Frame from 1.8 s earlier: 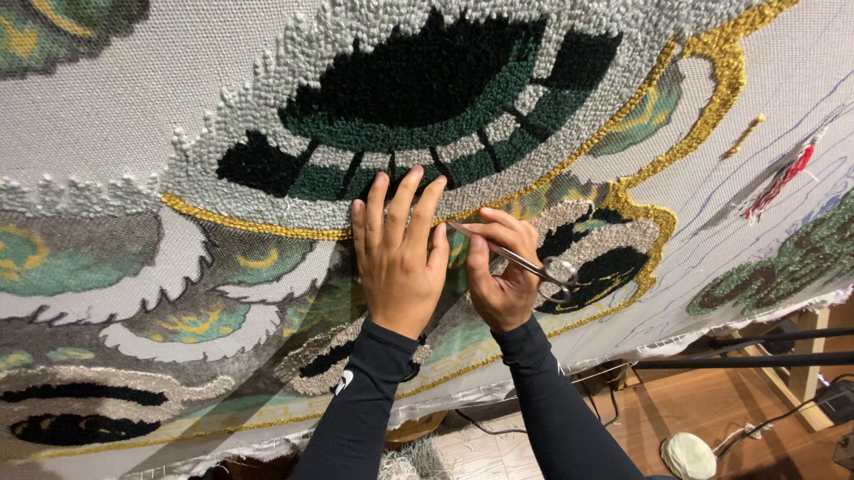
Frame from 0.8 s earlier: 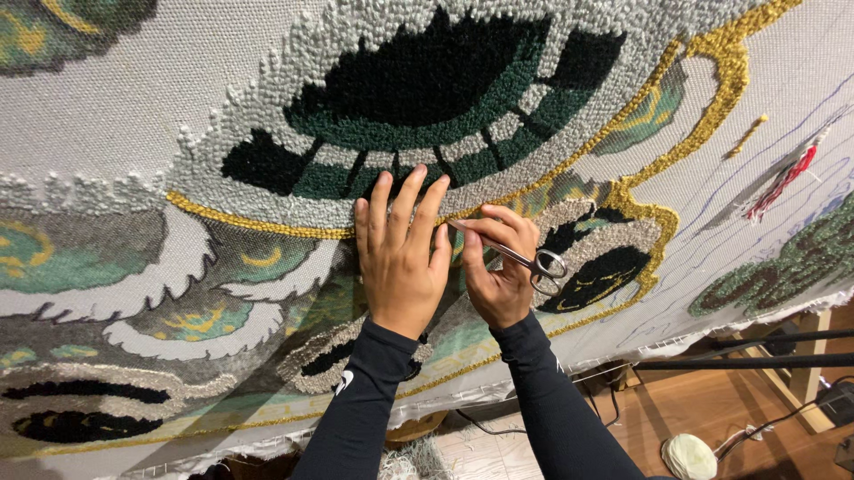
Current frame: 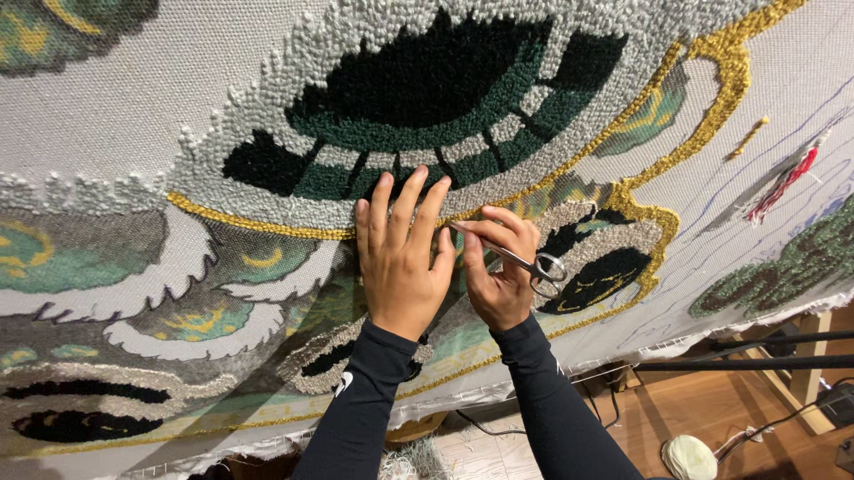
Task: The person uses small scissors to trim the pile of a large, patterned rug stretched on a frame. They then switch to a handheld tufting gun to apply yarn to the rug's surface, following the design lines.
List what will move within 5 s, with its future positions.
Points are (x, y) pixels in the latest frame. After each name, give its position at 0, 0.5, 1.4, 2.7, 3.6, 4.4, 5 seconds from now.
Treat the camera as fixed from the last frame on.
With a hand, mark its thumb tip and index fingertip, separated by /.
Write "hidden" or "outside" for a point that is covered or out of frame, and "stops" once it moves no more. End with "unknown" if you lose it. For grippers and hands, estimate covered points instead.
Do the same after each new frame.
small silver scissors: (514, 257) (515, 260) (527, 261) (515, 261) (527, 261) (624, 265) (674, 279)
left hand: (444, 231)/(442, 182) (443, 231)/(442, 182) (446, 230)/(443, 182) (446, 225)/(441, 182) (453, 230)/(443, 181) (497, 259)/(476, 202) (552, 283)/(562, 215)
right hand: (468, 236)/(465, 225) (471, 237)/(467, 228) (485, 240)/(487, 230) (469, 237)/(468, 226) (486, 237)/(485, 229) (584, 245)/(581, 234) (645, 254)/(640, 240)

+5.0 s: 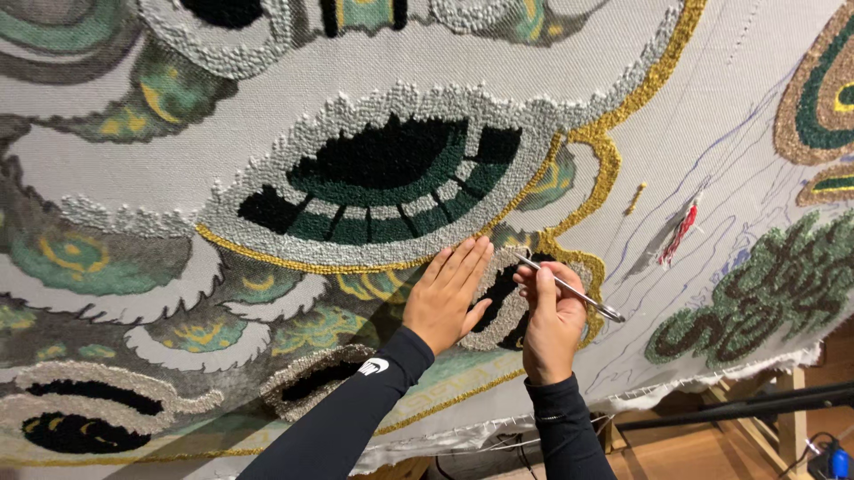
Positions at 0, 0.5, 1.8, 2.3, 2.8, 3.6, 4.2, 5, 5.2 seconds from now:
small silver scissors: (570, 289) (550, 286) (471, 285) (464, 288) (451, 290) stops
left hand: (488, 299)/(487, 245) (390, 311)/(364, 263) (417, 312)/(417, 273) (417, 311)/(413, 271) (412, 308)/(406, 270) (411, 305)/(401, 265) (414, 310)/(405, 268) stops
right hand: (547, 272)/(545, 263) (519, 282)/(520, 271) (439, 277)/(444, 265) (431, 282)/(435, 269) (420, 278)/(422, 269) stops

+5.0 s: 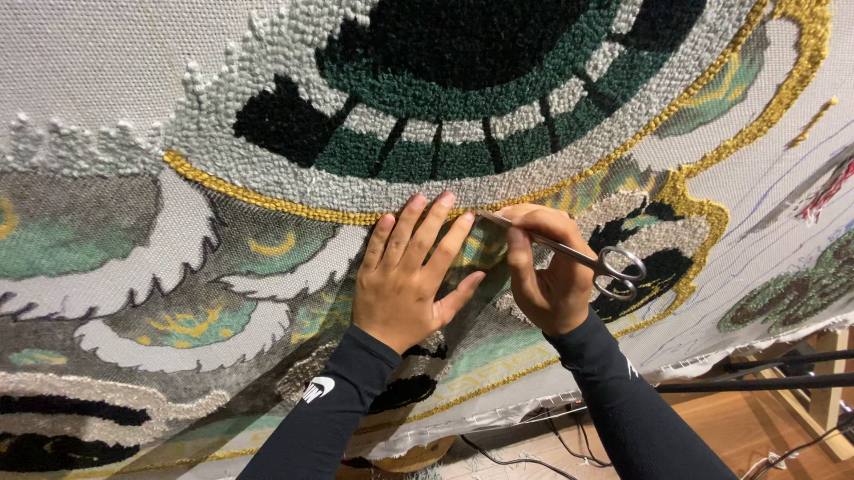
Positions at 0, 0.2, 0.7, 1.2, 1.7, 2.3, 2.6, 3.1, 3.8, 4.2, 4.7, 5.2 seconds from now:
small silver scissors: (566, 251) (559, 248) (567, 250) (555, 245) (557, 249) (550, 250) (562, 255) (560, 250) (556, 249) (560, 246) (561, 251) (548, 247)
right hand: (512, 231)/(520, 216) (506, 227)/(511, 213) (512, 230)/(519, 215) (502, 225)/(506, 211) (504, 227)/(510, 213) (499, 227)/(504, 212) (508, 231)/(514, 218) (505, 228)/(510, 213) (505, 229)/(509, 213) (507, 226)/(508, 213) (507, 231)/(510, 215) (498, 227)/(501, 216)

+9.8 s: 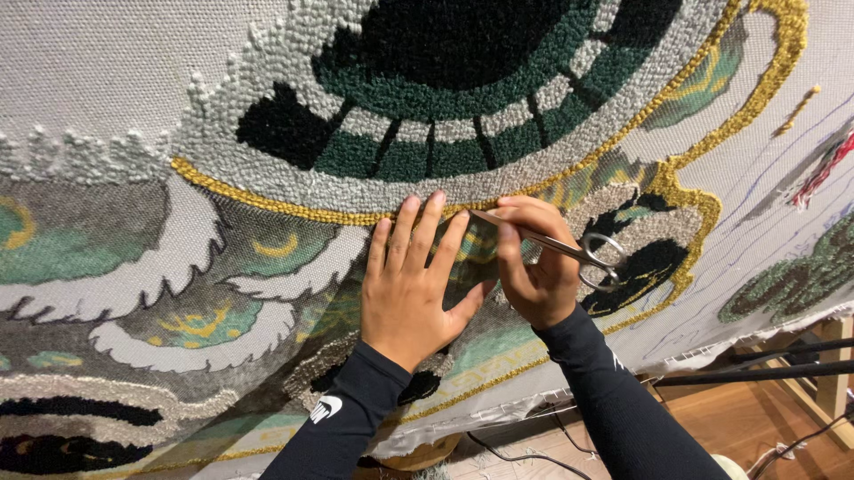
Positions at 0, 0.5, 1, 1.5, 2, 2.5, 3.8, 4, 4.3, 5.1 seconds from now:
left hand: (484, 283)/(462, 215) (483, 283)/(466, 218) (486, 282)/(468, 215) (482, 287)/(466, 212) (484, 285)/(468, 217) (481, 290)/(462, 214) (472, 293)/(466, 221) (475, 293)/(464, 222) (474, 294)/(465, 224) (467, 293)/(456, 227)

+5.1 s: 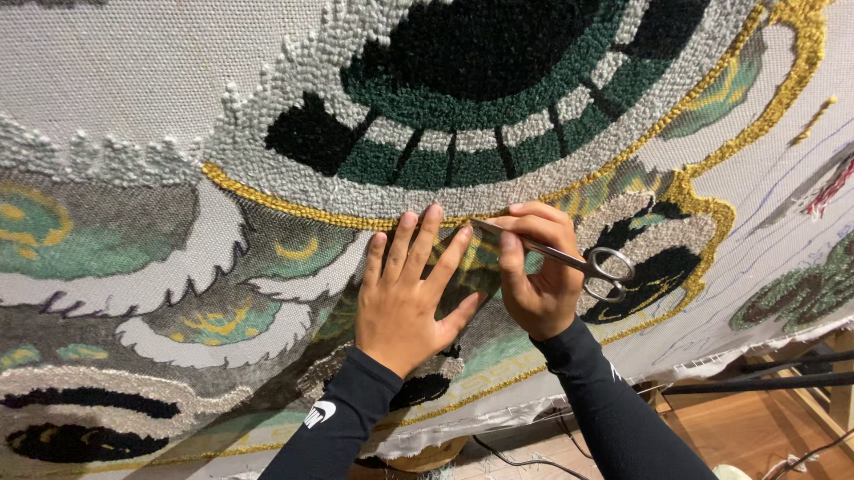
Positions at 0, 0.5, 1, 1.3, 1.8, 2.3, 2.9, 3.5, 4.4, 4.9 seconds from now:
small silver scissors: (559, 255) (556, 253) (576, 269) (563, 280) (541, 279) (543, 283) (505, 281) (507, 271) (517, 271) (580, 273)
left hand: (476, 295)/(467, 230) (475, 293)/(464, 234) (470, 293)/(451, 235) (446, 291)/(421, 238) (441, 305)/(391, 246) (442, 310)/(397, 247) (429, 298)/(380, 239) (429, 292)/(384, 228) (432, 299)/(395, 238) (459, 317)/(398, 256)
right hand: (503, 234)/(502, 221) (504, 231)/(503, 222) (527, 247)/(523, 238) (514, 261)/(518, 250) (491, 268)/(493, 250) (494, 272)/(498, 254) (456, 263)/(456, 248) (456, 252)/(457, 239) (467, 255)/(466, 242) (539, 262)/(531, 253)

